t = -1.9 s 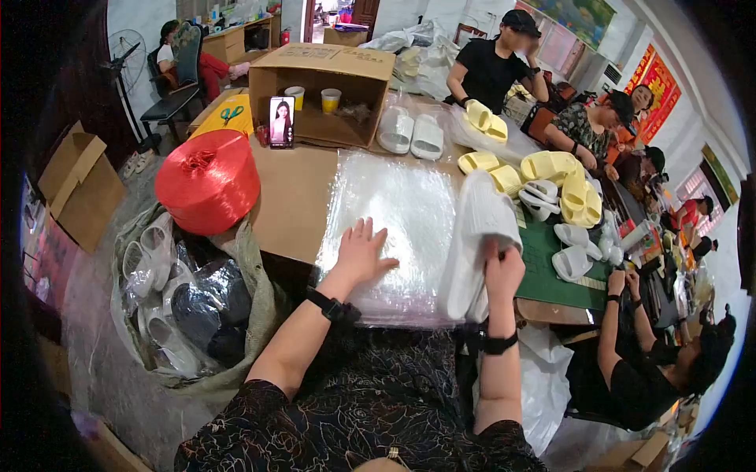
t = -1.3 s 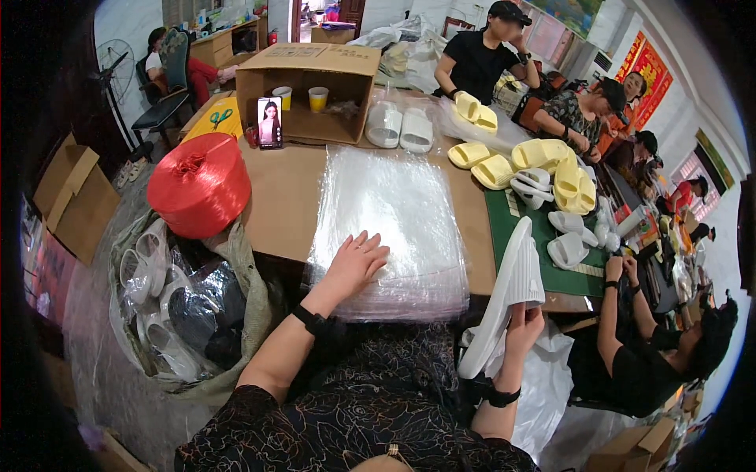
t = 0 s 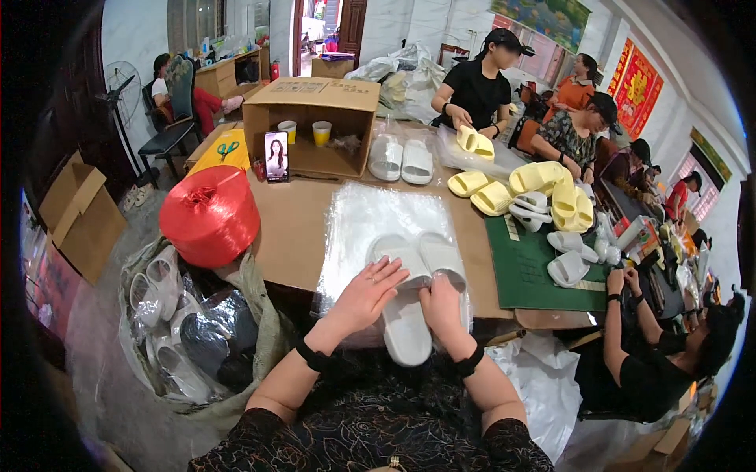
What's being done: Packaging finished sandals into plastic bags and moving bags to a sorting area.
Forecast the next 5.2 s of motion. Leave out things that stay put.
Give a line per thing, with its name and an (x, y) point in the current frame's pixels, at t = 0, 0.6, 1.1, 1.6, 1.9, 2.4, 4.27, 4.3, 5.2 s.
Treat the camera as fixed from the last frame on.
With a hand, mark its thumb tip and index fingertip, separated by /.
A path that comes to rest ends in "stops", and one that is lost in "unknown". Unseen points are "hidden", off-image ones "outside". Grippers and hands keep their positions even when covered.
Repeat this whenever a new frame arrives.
pair of white sandals: (413, 283) (405, 244) (405, 256) (405, 256) (405, 256) (405, 262) (411, 256) (412, 257) (412, 233)
clear plastic bag: (390, 254) (397, 257) (397, 265) (398, 266) (398, 264) (400, 258) (408, 252) (408, 253) (412, 225)
left hand: (394, 292)/(405, 272) (385, 302)/(404, 289) (340, 305)/(342, 279) (343, 317)/(354, 308) (334, 307)/(337, 306) (340, 277)/(340, 275) (384, 279)/(368, 264) (384, 278)/(369, 264) (388, 295)/(384, 274)
right hand: (422, 292)/(429, 288) (407, 241)/(416, 240) (421, 325)/(420, 316) (455, 332)/(447, 322) (467, 316)/(463, 316) (467, 295)/(465, 296) (422, 296)/(452, 281) (423, 296)/(453, 281) (422, 302)/(444, 278)

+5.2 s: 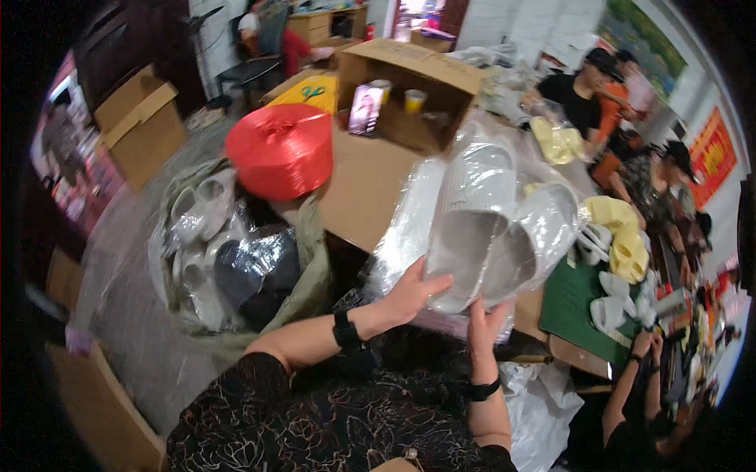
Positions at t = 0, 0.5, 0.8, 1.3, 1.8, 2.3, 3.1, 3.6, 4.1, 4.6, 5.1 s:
pair of white sandals: (496, 224) (223, 150) (223, 246) (199, 234) (199, 230) (199, 227) (202, 232) stops
clear plastic bag: (499, 217) (222, 145) (225, 245) (201, 234) (199, 230) (199, 227) (202, 232) stops
pair of black sandals: hidden hidden hidden hidden hidden hidden (623, 316) (617, 315) (635, 260) (520, 177) (465, 259)
left hand: (451, 278)/(452, 255) (199, 221)/(197, 202) (221, 290)/(227, 284) (192, 273)/(199, 270) (223, 225)/(193, 197) (234, 219)/(201, 201) (443, 278)/(449, 255) (445, 277)/(449, 253) (450, 280)/(452, 254) (452, 279)/(455, 254) (445, 280)/(448, 264)
right hand: (477, 296)/(504, 280) (483, 296)/(486, 289) (474, 292)/(478, 289) (473, 293)/(477, 291) (474, 296)/(477, 292) (471, 296)/(474, 293) (522, 303)/(532, 295) (615, 321)/(615, 319) (646, 278)/(650, 271) (607, 193)/(593, 188) (517, 236)/(525, 252)

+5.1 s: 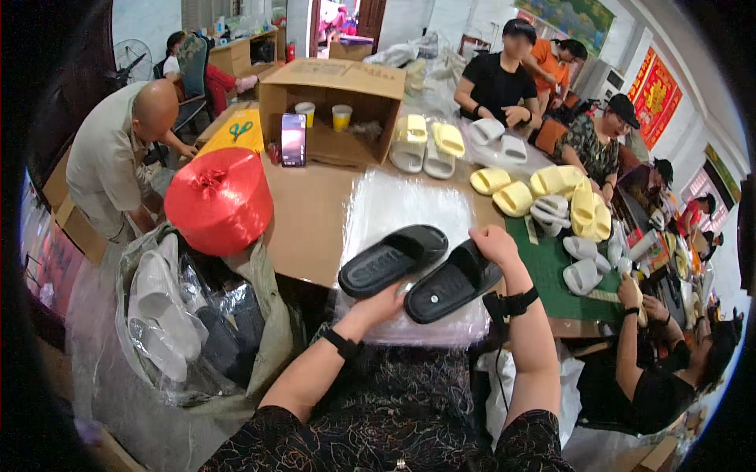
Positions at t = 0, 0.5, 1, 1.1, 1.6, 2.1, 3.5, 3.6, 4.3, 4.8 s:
pair of black sandals: (423, 271) (415, 273) (430, 258) (446, 254) (443, 254) (447, 251) (483, 307) (484, 307) (471, 312) (466, 317)
left hand: (409, 293)/(408, 276) (407, 294)/(408, 275) (415, 291)/(415, 264) (415, 294)/(413, 270) (416, 291)/(409, 266) (415, 293)/(410, 267) (410, 310)/(412, 277) (409, 307)/(412, 277) (404, 295)/(407, 274) (408, 276)/(407, 268)
right hand: (470, 232)/(482, 245) (426, 274)/(445, 283) (439, 246)/(458, 235) (463, 237)/(471, 233) (448, 250)/(468, 242) (455, 248)/(460, 246) (491, 309)/(495, 312) (491, 309)/(495, 312) (480, 311)/(491, 322) (477, 322)/(485, 324)

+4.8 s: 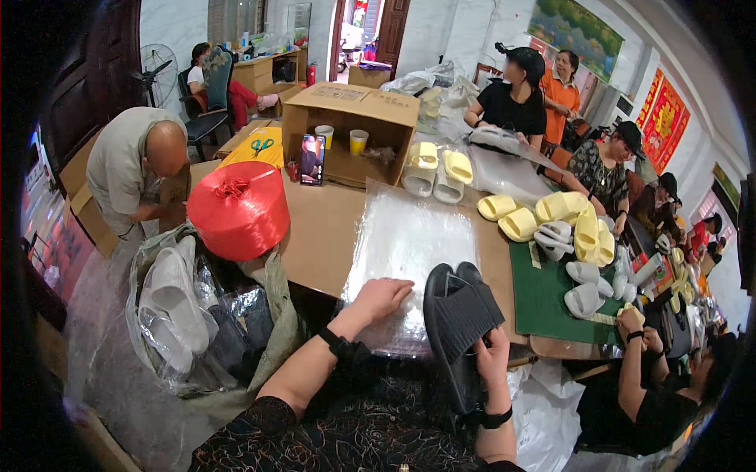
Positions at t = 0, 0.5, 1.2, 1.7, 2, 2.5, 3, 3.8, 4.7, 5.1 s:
pair of black sandals: (462, 328) (446, 346) (416, 298) (427, 266) (427, 264) (424, 266) (420, 263) (427, 264) stops
clear plastic bag: (411, 265) (416, 269) (416, 269) (416, 267) (419, 267) (416, 268) (416, 260) (423, 272) stops
left hand: (410, 290)/(410, 284) (419, 290)/(430, 276) (425, 314)/(446, 304) (431, 326)/(452, 316) (417, 314)/(426, 281) (376, 294)/(369, 279) (382, 307)/(378, 280) (372, 320)/(379, 296) (381, 318)/(370, 326) (373, 316)/(369, 323)
right hand: (474, 336)/(481, 338) (454, 344)/(467, 347) (427, 303)/(430, 300) (426, 267)/(434, 272) (424, 255)/(433, 260) (426, 256)/(438, 262) (425, 252)/(436, 257) (426, 253)/(437, 255) (471, 319)/(469, 327) (480, 322)/(476, 325)

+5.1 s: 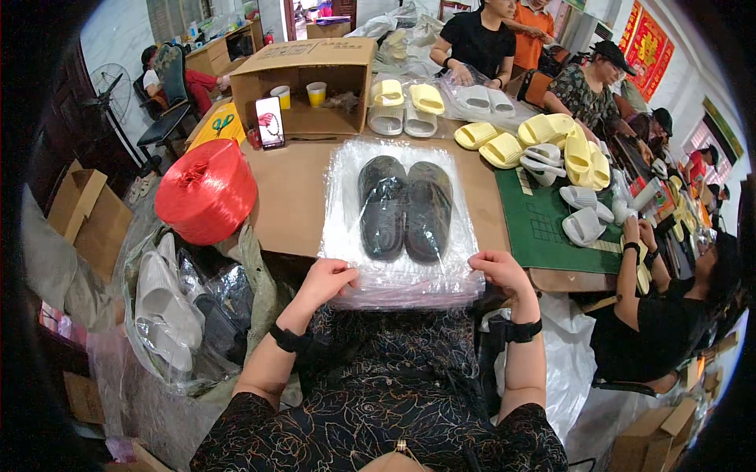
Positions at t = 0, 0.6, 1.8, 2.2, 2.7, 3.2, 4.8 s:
pair of black sandals: (405, 210) (406, 204) (411, 214) (413, 215) (394, 197) (158, 293) (241, 340)
clear plastic bag: (402, 219) (404, 202) (406, 212) (411, 216) (387, 193) (161, 290) (241, 340)
left hand: (356, 272)/(354, 280) (335, 245)/(340, 243) (368, 223)/(374, 222) (382, 242)/(393, 241) (376, 267)/(376, 242) (145, 348)/(139, 319) (254, 360)/(237, 333)
right hand: (472, 261)/(470, 265) (489, 232)/(487, 233) (473, 244)/(468, 234) (448, 254)/(447, 243) (410, 273)/(420, 248) (296, 331)/(264, 318) (302, 341)/(292, 334)

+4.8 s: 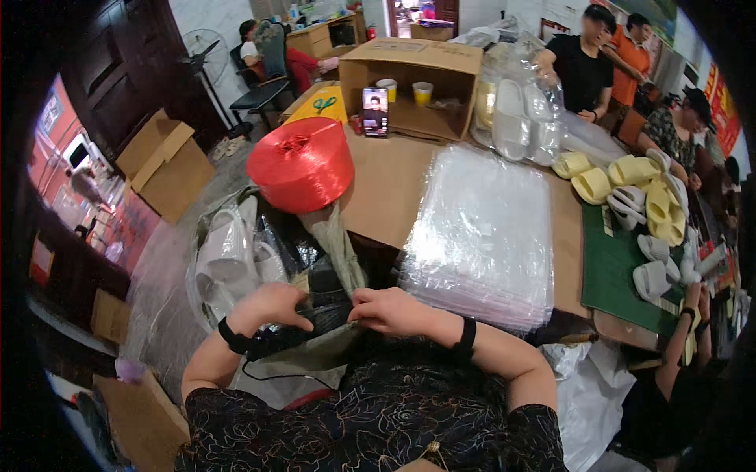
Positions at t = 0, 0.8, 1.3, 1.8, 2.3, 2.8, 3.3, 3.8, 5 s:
pair of black sandals: (301, 309) hidden hidden hidden (289, 325) stops
clear plastic bag: (301, 309) hidden hidden hidden (289, 325) stops
pair of white sandals: (654, 267) (654, 267) (651, 268) (607, 268) (593, 263) (585, 251) (493, 253) (566, 276) (570, 315)
left hand: (308, 331)/(299, 302) (505, 241)/(497, 212) (474, 262)/(468, 233) (480, 261)/(472, 231) (482, 261)/(474, 232) (482, 262)/(473, 230) (462, 274)/(467, 245) (472, 262)/(477, 248) (479, 282)/(488, 265)
right hand: (363, 324)/(356, 316) (585, 239)/(592, 233) (650, 271)/(668, 273) (598, 259)/(597, 266) (591, 259)/(609, 262) (592, 245)/(598, 258) (498, 246)/(508, 252) (578, 272)/(577, 281) (577, 320)/(580, 319)

